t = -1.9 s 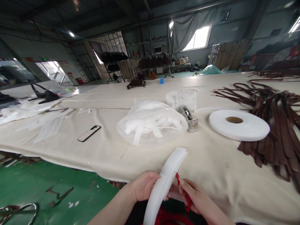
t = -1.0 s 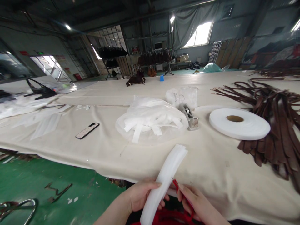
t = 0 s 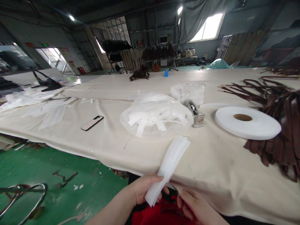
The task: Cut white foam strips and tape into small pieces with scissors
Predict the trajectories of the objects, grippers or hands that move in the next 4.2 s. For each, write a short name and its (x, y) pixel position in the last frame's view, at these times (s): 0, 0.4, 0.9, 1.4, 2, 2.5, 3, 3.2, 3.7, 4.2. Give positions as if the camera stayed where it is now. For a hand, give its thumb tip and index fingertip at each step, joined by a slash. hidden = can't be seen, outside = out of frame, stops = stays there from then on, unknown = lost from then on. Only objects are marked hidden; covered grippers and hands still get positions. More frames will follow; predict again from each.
small scissors with red ribbon: (180, 196) (179, 198) (182, 195) (179, 193) (175, 192) (175, 188) (173, 188) (173, 189) (169, 183) (168, 179)
left hand: (164, 177)/(167, 185) (165, 183)/(167, 187) (162, 177)/(167, 191) (164, 181)/(166, 189) (166, 181)/(166, 187) (166, 179)/(166, 184) (165, 180)/(166, 182) (165, 181)/(166, 185) (165, 182)/(167, 188) (162, 173)/(160, 180)

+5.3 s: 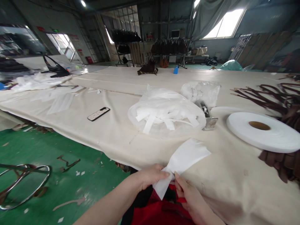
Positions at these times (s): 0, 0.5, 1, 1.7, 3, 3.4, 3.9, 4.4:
small scissors with red ribbon: (177, 181) (180, 181) (178, 178) (179, 175) (178, 172) (182, 173) (178, 178) (175, 174)
stack of white foam strips: (176, 166) (177, 163) (179, 162) (180, 163) (171, 173) (163, 167) (161, 169) (163, 173)
left hand: (172, 176)/(170, 180) (170, 170)/(165, 174) (169, 172)/(166, 176) (176, 175)/(174, 177) (175, 168)/(172, 177) (167, 160)/(168, 166) (166, 160)/(166, 167) (169, 169)/(171, 172)
right hand: (176, 172)/(181, 190) (181, 175)/(185, 195) (178, 171)/(182, 190) (177, 167)/(184, 186) (177, 164)/(182, 181) (182, 166)/(185, 185) (176, 170)/(176, 187) (173, 167)/(175, 185)

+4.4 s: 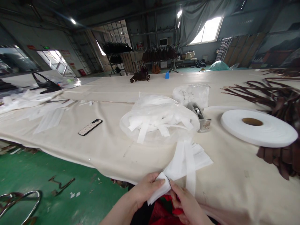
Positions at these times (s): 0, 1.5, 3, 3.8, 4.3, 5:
small scissors with red ribbon: (172, 187) (176, 189) (215, 161) (220, 155) stops
stack of white foam strips: (160, 187) (155, 190) (142, 180) (139, 164) (140, 162) (153, 163)
bunch of cut white foam strips: (189, 161) (189, 161) (189, 161) (185, 167) (149, 123) (159, 127)
left hand: (166, 182)/(169, 184) (161, 183)/(165, 186) (145, 169)/(148, 173) (142, 153)/(144, 159) (139, 154)/(142, 158) (155, 158)/(154, 152)
right hand: (171, 178)/(175, 199) (174, 180)/(178, 202) (211, 165)/(215, 168) (187, 169)/(182, 167) (160, 118)/(155, 114) (167, 161)/(162, 146)

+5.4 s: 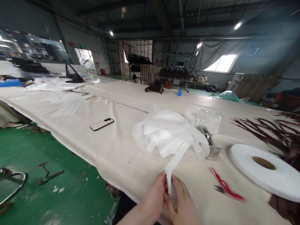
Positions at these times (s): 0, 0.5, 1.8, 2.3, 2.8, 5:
stack of white foam strips: (170, 184) (175, 182) (181, 190) (186, 188) (180, 187) outside
left hand: (166, 172)/(173, 173) (163, 171)/(170, 173) (179, 199)/(186, 179) (181, 195)/(174, 169) (183, 182)/(185, 187) outside
right hand: (171, 195)/(171, 177) (181, 187)/(177, 181) unknown

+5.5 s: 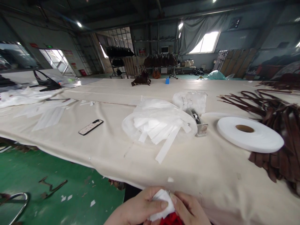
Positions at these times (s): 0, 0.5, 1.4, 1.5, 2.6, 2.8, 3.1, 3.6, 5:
small scissors with red ribbon: (171, 197) (177, 195) (186, 193) (187, 191) (198, 172) (200, 168) (209, 159) (199, 167) (198, 187)
stack of white foam strips: (163, 204) (161, 205) (169, 191) (171, 191) (181, 175) (182, 173) (189, 161) (177, 163) (179, 171)
left hand: (167, 203)/(170, 209) (165, 205)/(171, 215) (164, 171)/(170, 172) (166, 173)/(171, 172) (177, 171)/(181, 167) (175, 163)/(184, 171) (178, 174)/(179, 170) (180, 159)/(183, 164) (181, 169)/(179, 178)
right hand: (171, 196)/(173, 214) (177, 195)/(182, 212) (177, 192)/(185, 204) (175, 193)/(186, 204) (190, 177)/(196, 178) (190, 174)/(197, 176) (196, 161)/(206, 166) (186, 165)/(195, 173) (198, 176)/(191, 190)

